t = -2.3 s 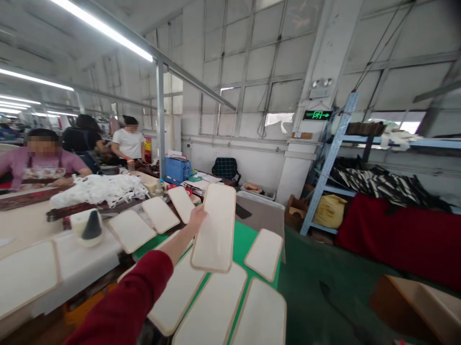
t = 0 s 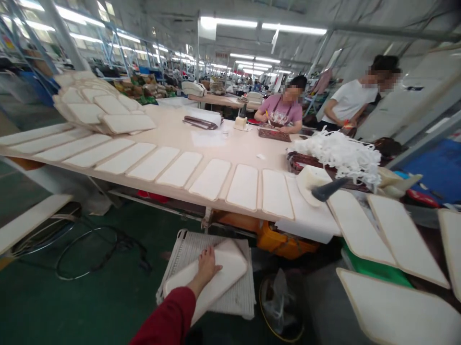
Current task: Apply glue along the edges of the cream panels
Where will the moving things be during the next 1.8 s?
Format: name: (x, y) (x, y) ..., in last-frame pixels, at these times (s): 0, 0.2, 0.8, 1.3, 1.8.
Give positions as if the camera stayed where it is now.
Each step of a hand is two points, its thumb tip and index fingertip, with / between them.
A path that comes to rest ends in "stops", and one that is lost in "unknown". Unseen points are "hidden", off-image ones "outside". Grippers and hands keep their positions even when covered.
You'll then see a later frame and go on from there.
cream rounded panel: (209, 280) (209, 275) (216, 260) hidden hidden
left hand: (219, 270)/(214, 250) (218, 266)/(215, 248) (242, 238)/(241, 246) unknown

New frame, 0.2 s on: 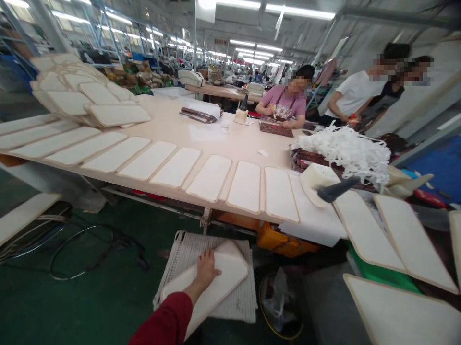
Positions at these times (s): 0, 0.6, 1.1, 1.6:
cream rounded panel: (209, 285) (218, 281) hidden hidden
left hand: (218, 274)/(214, 253) (249, 254)/(247, 261) unknown

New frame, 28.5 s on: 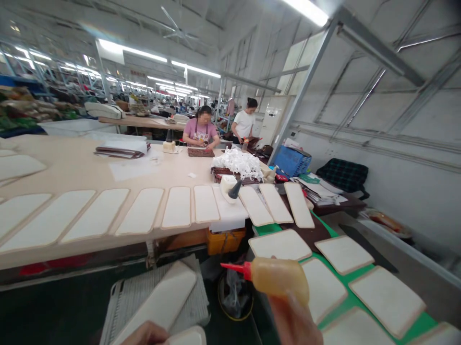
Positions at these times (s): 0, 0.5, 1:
yellow glue bottle with red nozzle: hidden (306, 292) (309, 263)
cream rounded panel: hidden outside (96, 329)

